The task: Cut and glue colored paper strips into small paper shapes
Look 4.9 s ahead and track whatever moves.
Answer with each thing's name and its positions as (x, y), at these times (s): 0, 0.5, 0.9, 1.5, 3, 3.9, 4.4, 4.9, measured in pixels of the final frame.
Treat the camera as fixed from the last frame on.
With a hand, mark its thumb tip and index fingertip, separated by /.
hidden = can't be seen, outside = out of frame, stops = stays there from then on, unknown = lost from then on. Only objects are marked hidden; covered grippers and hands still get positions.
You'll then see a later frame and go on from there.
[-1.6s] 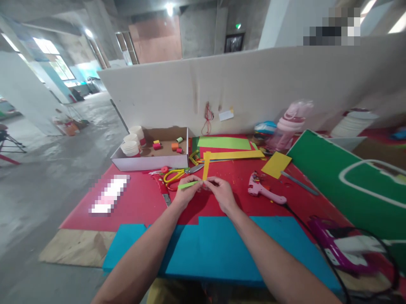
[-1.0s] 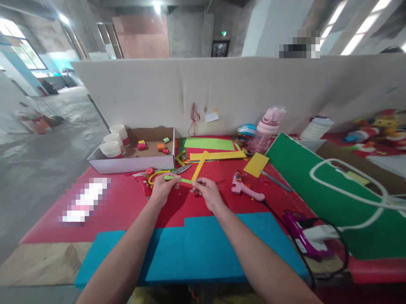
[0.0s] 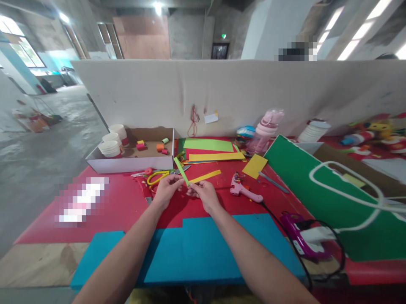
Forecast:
left hand: (185, 180)/(184, 181) (185, 181)/(183, 185) (187, 181)/(185, 184) (187, 182)/(185, 185) (189, 186)/(189, 187) (189, 183)/(187, 186) stops

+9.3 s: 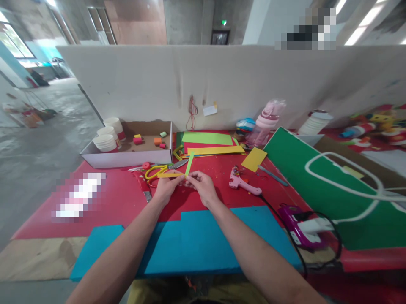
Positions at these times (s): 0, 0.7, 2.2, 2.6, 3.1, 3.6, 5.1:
joined yellow and green paper strips: (187, 174) (188, 174) (187, 176) (186, 175) (188, 175) (194, 170) (193, 169)
left hand: (186, 176)/(184, 177) (185, 174)/(183, 178) (187, 176)/(185, 180) (187, 176)/(185, 180) (191, 174)/(187, 178) (196, 172)/(193, 174) (194, 171)/(191, 172)
right hand: (187, 176)/(188, 176) (187, 175)/(190, 177) (187, 176)/(187, 179) (187, 175)/(187, 180) (188, 174)/(191, 178) (195, 170)/(196, 175) (199, 168)/(197, 169)

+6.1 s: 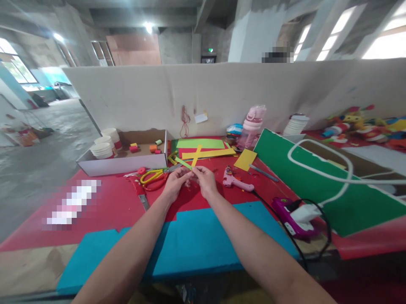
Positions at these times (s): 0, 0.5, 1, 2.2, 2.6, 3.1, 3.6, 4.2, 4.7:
left hand: (192, 174)/(191, 173) (188, 172)/(187, 174) (187, 171)/(185, 172) (186, 169)/(183, 171) (186, 169)/(184, 172) (186, 169)/(183, 171) (185, 168)/(182, 173) (187, 170)/(184, 173) (189, 171)/(186, 174)
right hand: (192, 167)/(193, 169) (188, 169)/(189, 171) stops

